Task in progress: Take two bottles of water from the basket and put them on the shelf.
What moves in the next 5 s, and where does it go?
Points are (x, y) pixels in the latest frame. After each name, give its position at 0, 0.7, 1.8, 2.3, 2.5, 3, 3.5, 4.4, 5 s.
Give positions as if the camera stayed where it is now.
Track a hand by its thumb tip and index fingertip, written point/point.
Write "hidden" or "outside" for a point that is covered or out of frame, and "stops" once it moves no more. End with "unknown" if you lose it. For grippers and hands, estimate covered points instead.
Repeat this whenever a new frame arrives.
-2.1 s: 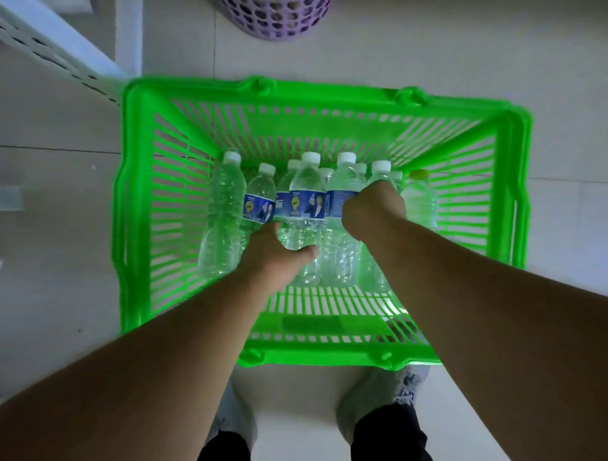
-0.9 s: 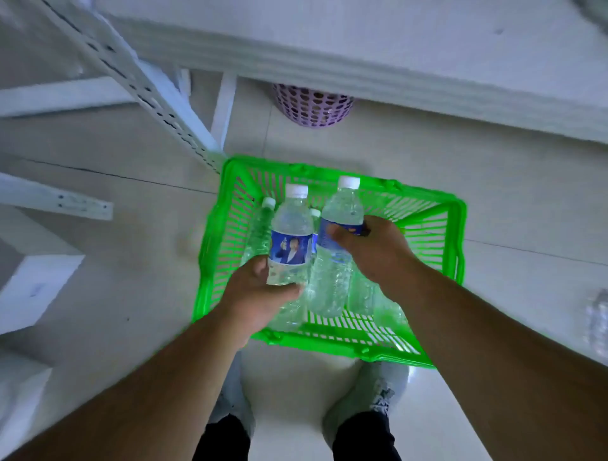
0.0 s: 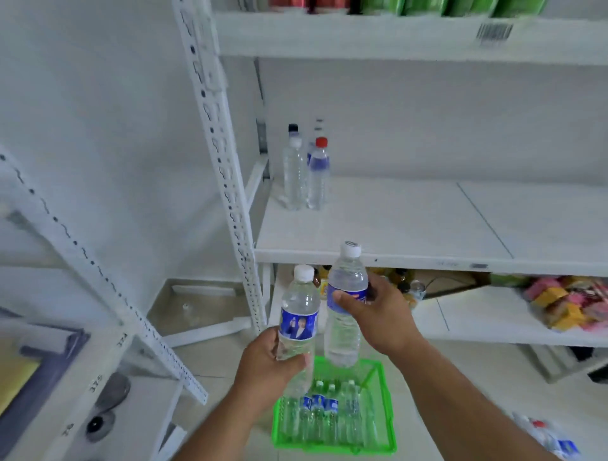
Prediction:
water bottle with blue portrait label: (298, 330) (338, 259) (294, 190) (296, 181) stops
water bottle with blue label: (346, 304) (390, 237) (325, 177) (322, 172) (321, 172) (322, 182) stops
left hand: (306, 363)/(300, 340) (342, 292)/(334, 271) (303, 210)/(293, 201) (304, 201)/(292, 189) (304, 202)/(291, 189) (301, 206)/(286, 193) (304, 234)/(294, 209) (340, 332)/(325, 294) (338, 444)/(323, 398)
right hand: (337, 297)/(342, 284) (379, 229)/(388, 216) (318, 177)/(322, 165) (316, 173)/(321, 161) (314, 173)/(321, 158) (319, 186)/(332, 176) (325, 229)/(339, 212) (366, 324)/(373, 292) (386, 441)/(401, 407)

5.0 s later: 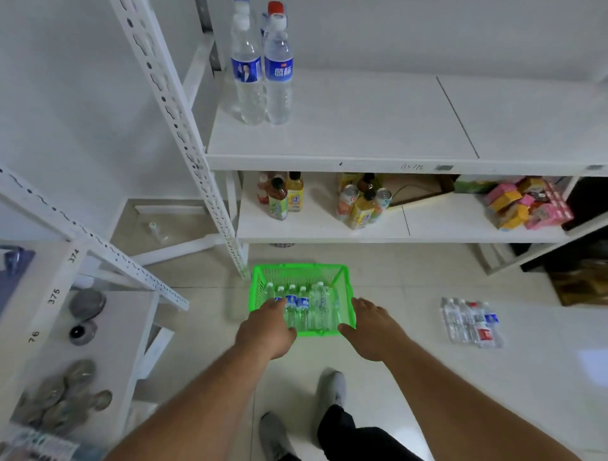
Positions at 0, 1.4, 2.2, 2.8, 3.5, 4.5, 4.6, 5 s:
clear white-capped water bottle: hidden (320, 302) (309, 308) (288, 275) (266, 222) (232, 106) (234, 102) (245, 88)
green-capped water bottle: hidden (332, 304) (323, 310) (311, 273) (317, 200) (287, 86) (288, 82) (282, 81)
left hand: (296, 328)/(283, 295) (326, 310)/(313, 309) (316, 314)/(301, 315) (294, 288)/(289, 283) (279, 252)/(268, 226) (245, 128)/(231, 110) (248, 124)/(233, 107) (259, 109)/(246, 95)
right hand: (338, 322)/(355, 297) (331, 300)/(331, 298) (316, 297)/(323, 301) (307, 261)/(313, 266) (308, 185)/(317, 177) (272, 63)/(286, 51) (273, 60)/(285, 50) (271, 64)/(279, 52)

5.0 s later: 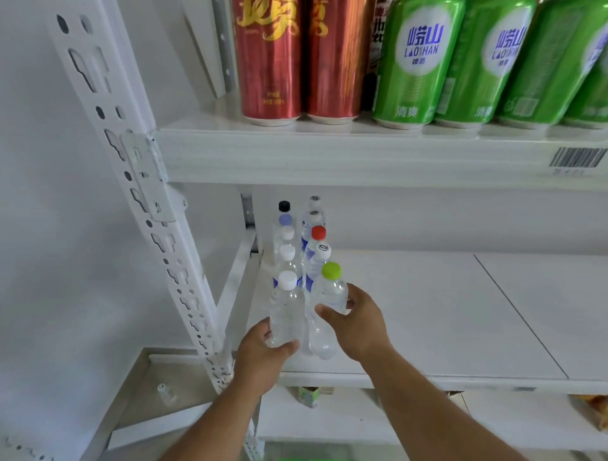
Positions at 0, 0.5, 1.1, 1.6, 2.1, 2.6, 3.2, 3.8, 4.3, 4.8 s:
left hand: (301, 341)/(287, 321) (299, 333)/(289, 310) (291, 345)/(274, 315) (292, 385)/(274, 344) outside/(326, 437) outside outside outside outside outside
right hand: (318, 306)/(327, 294) (316, 305)/(326, 286) (316, 322)/(338, 296) (331, 383)/(353, 355) outside/(404, 437) outside outside outside outside outside

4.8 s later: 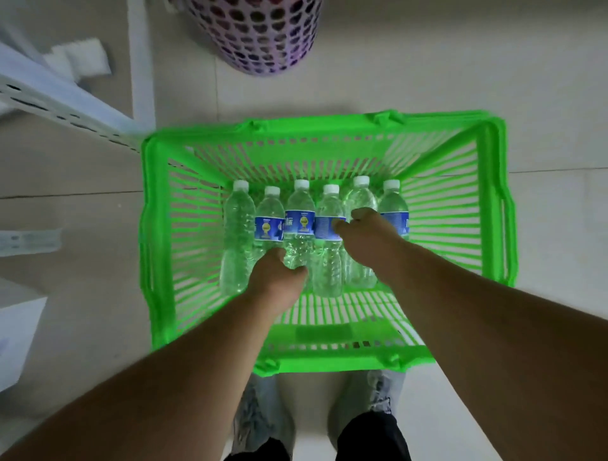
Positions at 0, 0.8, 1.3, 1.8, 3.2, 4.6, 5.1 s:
water bottle with blue portrait label: (299, 231) (295, 242) (270, 238) hidden hidden hidden hidden
water bottle with blue label: (329, 240) (329, 241) (339, 223) hidden hidden hidden hidden
left hand: (304, 266)/(281, 247) (314, 272)/(279, 253) (300, 310)/(276, 264) unknown
right hand: (349, 231)/(350, 222) (309, 223)/(330, 224) (323, 195)/(338, 188) unknown

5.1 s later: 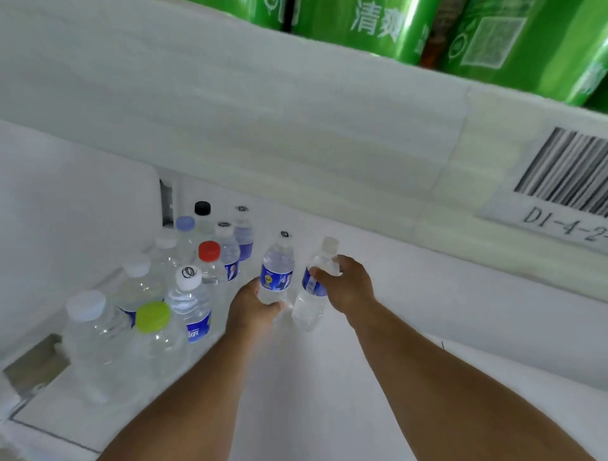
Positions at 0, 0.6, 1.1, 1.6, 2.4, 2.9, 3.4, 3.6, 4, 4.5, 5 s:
water bottle with blue portrait label: (275, 278) (284, 266) stops
left hand: (282, 304)/(275, 285) (289, 293)/(275, 277) (285, 325)/(268, 292) outside/(263, 387) outside outside outside outside outside outside outside
right hand: (313, 272)/(323, 280) (317, 268)/(322, 268) (317, 301)/(347, 291) outside/(318, 407) outside outside outside outside outside outside outside

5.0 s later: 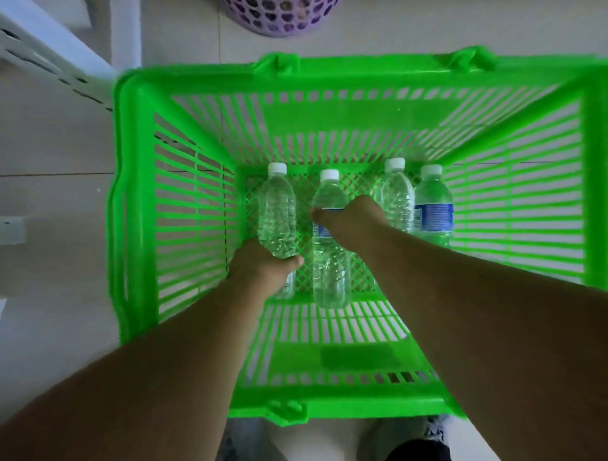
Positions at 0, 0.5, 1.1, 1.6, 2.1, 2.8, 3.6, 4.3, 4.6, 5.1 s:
water bottle with blue label: (331, 239) (362, 225) hidden hidden hidden hidden hidden hidden hidden hidden
left hand: (303, 254)/(258, 247) (302, 286)/(278, 279) unknown
right hand: (309, 208)/(346, 223) (337, 176)/(372, 198) unknown

